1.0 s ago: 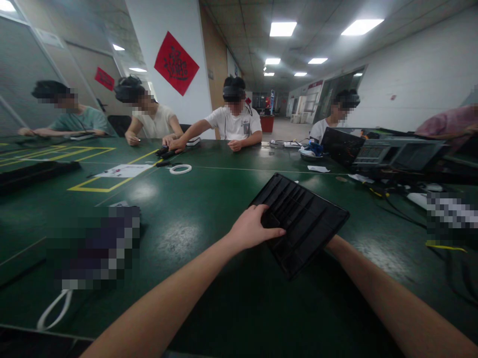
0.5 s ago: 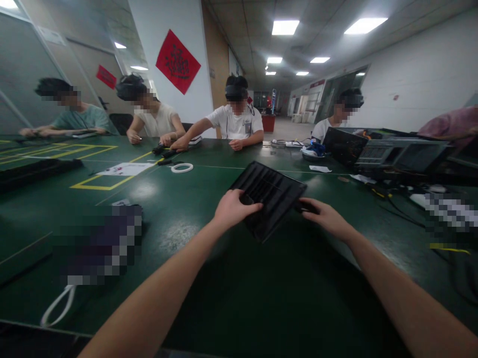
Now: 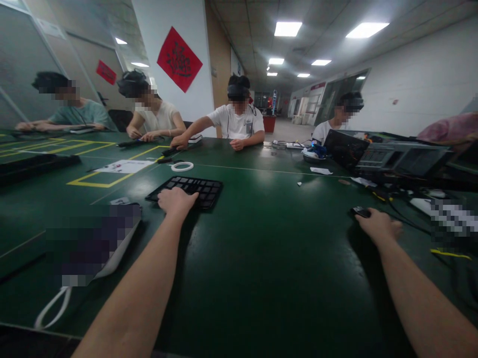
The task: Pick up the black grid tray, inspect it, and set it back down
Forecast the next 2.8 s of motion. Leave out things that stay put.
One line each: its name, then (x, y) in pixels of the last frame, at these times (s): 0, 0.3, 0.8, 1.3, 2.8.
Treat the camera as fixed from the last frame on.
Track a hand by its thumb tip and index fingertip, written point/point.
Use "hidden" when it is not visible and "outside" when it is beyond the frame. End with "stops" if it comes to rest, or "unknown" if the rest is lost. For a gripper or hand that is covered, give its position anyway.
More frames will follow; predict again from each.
left hand: (198, 194)/(176, 194) (198, 192)/(176, 193) (199, 191)/(188, 188) (258, 220)/(261, 211) (187, 191)/(186, 191)
right hand: (357, 212)/(367, 211) (360, 203)/(381, 203) (354, 213)/(366, 211) (353, 214)/(359, 211) (352, 210)/(361, 209)

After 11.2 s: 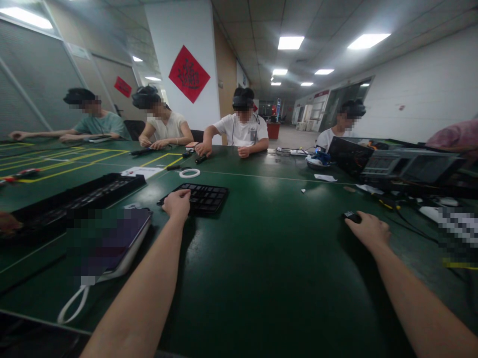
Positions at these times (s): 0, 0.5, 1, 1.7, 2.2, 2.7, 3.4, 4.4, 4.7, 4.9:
black grid tray: (195, 198) (195, 198) (193, 197) (193, 198) (192, 197) (192, 197) (191, 197) (240, 215) stops
left hand: (188, 194)/(188, 192) (193, 198)/(192, 200) (192, 199)/(192, 200) (193, 199)/(197, 202) (194, 198)/(194, 195) (192, 197)/(190, 196) (193, 198)/(190, 200) (232, 213)/(235, 213) (233, 220)/(235, 211) (232, 221)/(233, 211)

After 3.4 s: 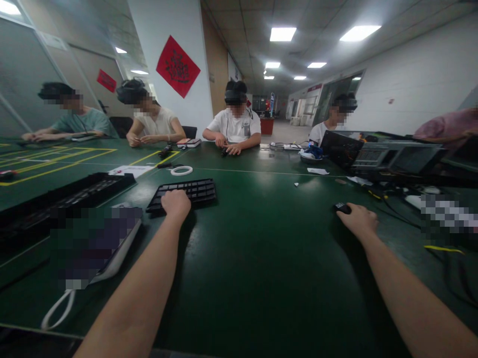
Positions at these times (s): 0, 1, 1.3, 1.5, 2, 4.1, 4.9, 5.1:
black grid tray: (183, 195) (233, 211) (235, 211) (235, 211) (237, 207) hidden (293, 222) (287, 214)
small black mouse-like device: (343, 208) (343, 208) (343, 208) (342, 209) (333, 206) hidden hidden hidden
left hand: (185, 196)/(182, 198) (225, 209)/(228, 210) (226, 216)/(228, 207) (225, 217)/(226, 207) (230, 212)/(227, 208) (246, 202)/(248, 205) (280, 239)/(272, 218) (273, 222)/(262, 211)
right hand: (338, 210)/(346, 206) (338, 211)/(345, 206) (338, 211)/(345, 206) (339, 211)/(345, 208) (329, 208)/(333, 201) unknown

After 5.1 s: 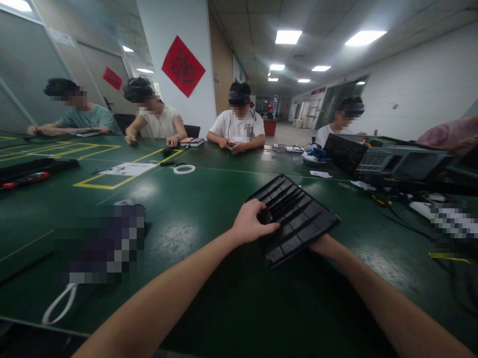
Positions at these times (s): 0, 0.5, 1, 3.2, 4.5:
black grid tray: (290, 217) (184, 181) hidden (186, 185) (273, 209)
left hand: (275, 224)/(264, 213) (198, 183)/(181, 187) unknown

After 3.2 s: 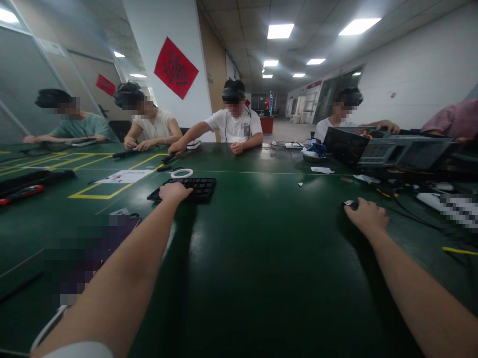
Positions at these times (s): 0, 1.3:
black grid tray: (184, 190) (275, 211)
left hand: (195, 189)/(185, 190) (273, 218)/(263, 207)
right hand: (345, 204)/(357, 202) (284, 223)/(283, 210)

